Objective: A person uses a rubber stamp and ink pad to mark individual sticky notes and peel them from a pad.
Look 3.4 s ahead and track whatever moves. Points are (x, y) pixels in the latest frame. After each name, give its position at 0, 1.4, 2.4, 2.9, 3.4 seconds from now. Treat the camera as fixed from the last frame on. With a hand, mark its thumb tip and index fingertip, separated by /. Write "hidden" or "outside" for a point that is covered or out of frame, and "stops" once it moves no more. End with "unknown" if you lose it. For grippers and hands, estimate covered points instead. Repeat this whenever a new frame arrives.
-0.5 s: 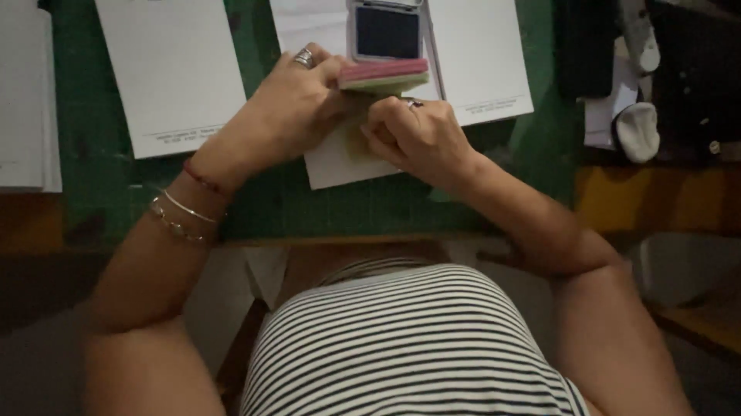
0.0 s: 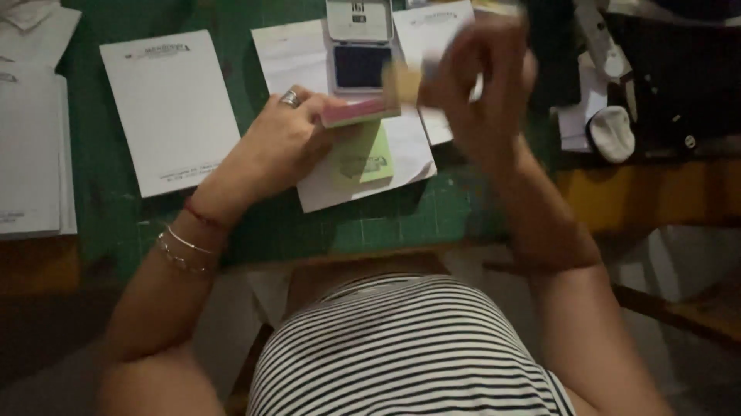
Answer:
wooden rubber stamp: (415, 84) (391, 53) stops
left hand: (339, 148)/(353, 104) (330, 128)/(355, 112) (349, 150)/(358, 52) unknown
right hand: (455, 58)/(460, 59) outside (501, 176)/(467, 39) unknown

